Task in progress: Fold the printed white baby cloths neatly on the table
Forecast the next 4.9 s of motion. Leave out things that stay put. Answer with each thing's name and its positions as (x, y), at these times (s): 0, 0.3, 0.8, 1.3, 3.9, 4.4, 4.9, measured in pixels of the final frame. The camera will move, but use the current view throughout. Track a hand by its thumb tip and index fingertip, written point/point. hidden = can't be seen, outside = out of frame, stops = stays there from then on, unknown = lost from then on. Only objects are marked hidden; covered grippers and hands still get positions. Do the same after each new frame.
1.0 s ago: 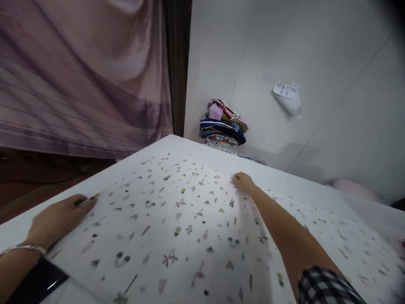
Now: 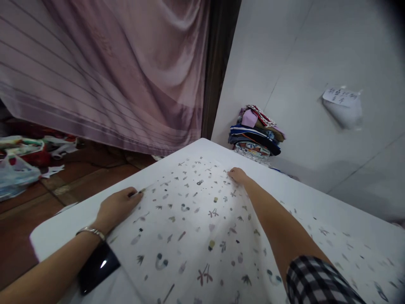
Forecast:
printed white baby cloth: (234, 249) (234, 246) (235, 242) (230, 235) hidden (261, 268) (273, 262)
right hand: (229, 173)/(230, 174) (228, 171)/(228, 172) (222, 167)/(222, 169) (213, 195)/(212, 188) outside outside outside

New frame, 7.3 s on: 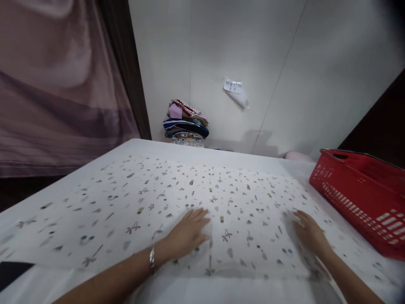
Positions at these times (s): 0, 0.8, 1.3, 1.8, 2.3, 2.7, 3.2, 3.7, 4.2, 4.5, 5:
printed white baby cloth: (190, 207) (190, 207) (194, 198) (194, 196) (194, 195) (194, 195) (195, 195) (195, 195) (196, 195) (196, 195) (192, 196)
left hand: (207, 238)/(212, 220) (193, 167)/(195, 168) (194, 167)/(195, 168) (195, 166)/(194, 167) (195, 167)/(194, 167) (195, 166)/(194, 168) (197, 162)/(196, 163) (201, 164)/(199, 163) stops
right hand: (295, 223)/(292, 214) (217, 168)/(215, 168) (216, 168)/(215, 170) (216, 167)/(215, 167) (216, 165)/(216, 167) (216, 165)/(214, 165) (216, 165)/(215, 165) (212, 167)/(213, 164) (212, 165)/(212, 166) (211, 165)/(212, 166) (205, 165)/(206, 166)

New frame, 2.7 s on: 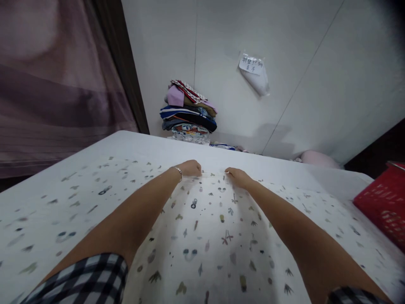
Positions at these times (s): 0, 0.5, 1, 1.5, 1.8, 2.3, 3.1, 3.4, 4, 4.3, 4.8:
left hand: (200, 175)/(199, 176) (202, 168)/(201, 168) (207, 171)/(205, 169) (211, 171)/(207, 172) (211, 170)/(206, 173) (210, 169)/(205, 173) (178, 166)/(176, 168) (186, 170)/(184, 165) (194, 168)/(189, 170) (193, 169)/(190, 167) (213, 182)/(213, 172)
right hand: (228, 174)/(225, 172) (228, 172)/(226, 173) (223, 176)/(224, 171) (222, 172)/(222, 173) (221, 173)/(222, 173) (213, 172)/(214, 173) (214, 170)/(215, 173) (211, 171)/(214, 173) (212, 169)/(215, 173) (211, 171)/(214, 172) (236, 177)/(238, 175)

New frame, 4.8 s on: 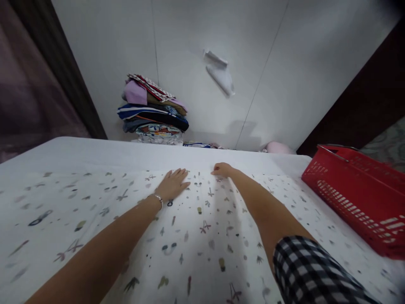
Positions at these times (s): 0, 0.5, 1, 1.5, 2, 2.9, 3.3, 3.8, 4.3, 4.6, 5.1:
printed white baby cloth: (174, 232) (168, 232) (167, 232) (166, 232) (165, 228) (166, 228) (167, 225) (171, 224) (171, 225) stops
right hand: (212, 174)/(214, 172) (241, 175)/(240, 175) (242, 172)/(241, 173) (229, 174)/(230, 174) (227, 171)/(228, 172) (256, 172)/(255, 172) (267, 172)/(264, 173) (283, 176)/(279, 173) (279, 176)/(275, 174) (279, 175)/(276, 174) (275, 175)/(271, 173)

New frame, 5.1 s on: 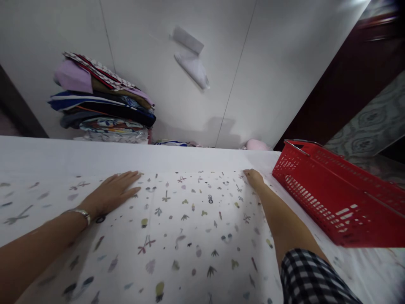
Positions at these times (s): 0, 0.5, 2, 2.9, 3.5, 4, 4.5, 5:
printed white baby cloth: (121, 247) (121, 244) (124, 246) (126, 237) (125, 260) stops
left hand: (137, 188)/(140, 175) (145, 177)/(146, 172) (167, 171)/(167, 173) (190, 187)/(190, 177) (190, 188)/(192, 179) (159, 225)/(162, 202) outside outside
right hand: (247, 173)/(244, 171) (240, 173)/(237, 172) (224, 169)/(223, 171) (239, 169)/(238, 167) (234, 178)/(235, 173) (214, 197)/(212, 189) (140, 255)/(143, 229) outside/(68, 280)

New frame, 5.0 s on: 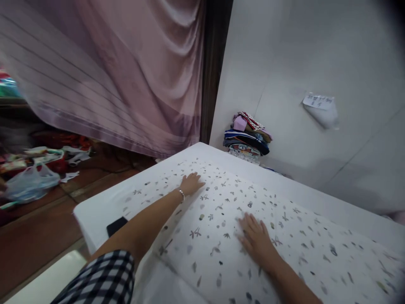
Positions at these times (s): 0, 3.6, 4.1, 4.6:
left hand: (204, 183)/(201, 177) (134, 183)/(135, 184) unknown
right hand: (241, 237)/(239, 220) (228, 229)/(229, 215) (160, 210)/(170, 195) (159, 194)/(159, 186)

